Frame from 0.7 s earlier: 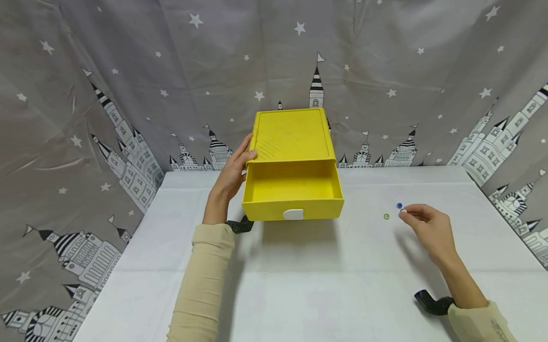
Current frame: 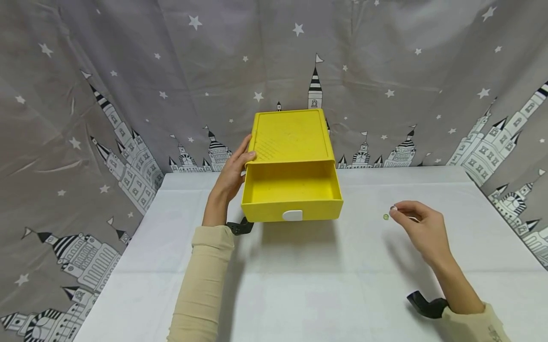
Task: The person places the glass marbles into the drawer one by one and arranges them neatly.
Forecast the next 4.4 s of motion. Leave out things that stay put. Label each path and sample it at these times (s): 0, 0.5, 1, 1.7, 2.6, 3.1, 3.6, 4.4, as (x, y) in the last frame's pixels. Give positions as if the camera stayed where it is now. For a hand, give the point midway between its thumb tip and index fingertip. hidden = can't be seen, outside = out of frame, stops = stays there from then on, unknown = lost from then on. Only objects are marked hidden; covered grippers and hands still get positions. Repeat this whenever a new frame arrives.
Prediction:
clear whitish glass marble: (394, 209) (377, 202) (350, 192) hidden hidden hidden hidden hidden
right hand: (381, 209) (365, 203) (339, 194) (316, 185) (322, 185) (340, 188) (353, 202) (380, 211)

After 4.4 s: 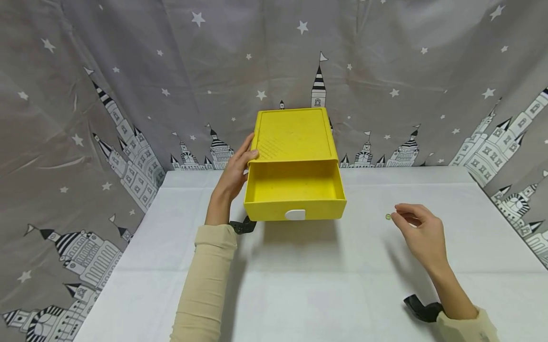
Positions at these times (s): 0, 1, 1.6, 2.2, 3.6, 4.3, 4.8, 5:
right hand: (383, 211) (395, 206) (393, 211) (392, 216) (392, 219) (391, 218) (389, 216) (389, 211)

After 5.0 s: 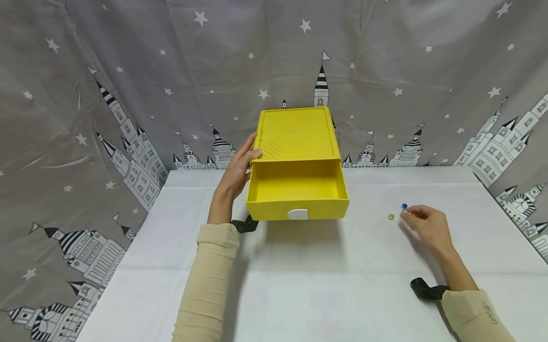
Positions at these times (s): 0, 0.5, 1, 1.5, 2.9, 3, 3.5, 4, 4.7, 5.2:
gray glass marble: (404, 212) (407, 204) (401, 201) (390, 200) (340, 183) (339, 183) hidden hidden hidden hidden
right hand: (392, 211) (395, 204) (388, 201) (377, 202) (328, 186) (327, 185) (328, 185) (331, 187) (342, 191) (355, 204)

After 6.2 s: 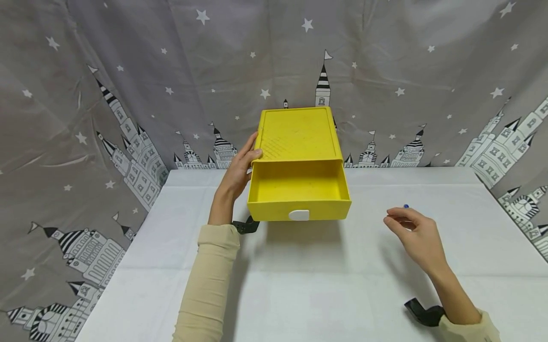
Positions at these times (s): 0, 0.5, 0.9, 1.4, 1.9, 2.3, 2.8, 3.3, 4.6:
right hand: (375, 215) (383, 214) (387, 213) (388, 210) (384, 210) (381, 214) stops

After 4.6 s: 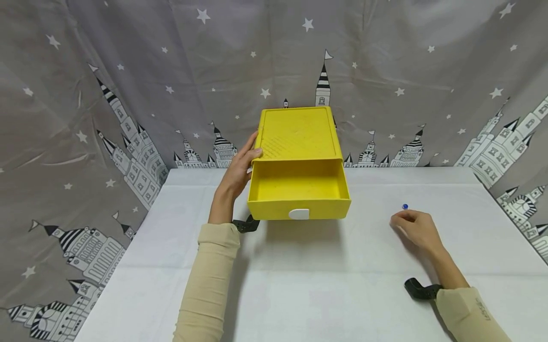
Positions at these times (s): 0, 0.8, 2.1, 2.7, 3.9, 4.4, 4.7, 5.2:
right hand: (381, 217) (393, 208) (392, 197) (372, 190) (326, 177) (329, 179) (333, 178) (346, 180)

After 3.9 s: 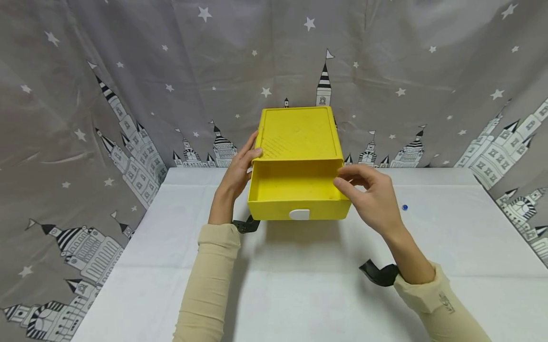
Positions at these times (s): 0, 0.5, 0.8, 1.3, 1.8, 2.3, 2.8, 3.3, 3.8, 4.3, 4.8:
right hand: (327, 178) (331, 179) (334, 178) (347, 181) (365, 185) (377, 193) (387, 198) (391, 201) (396, 200) (396, 201) (395, 206)

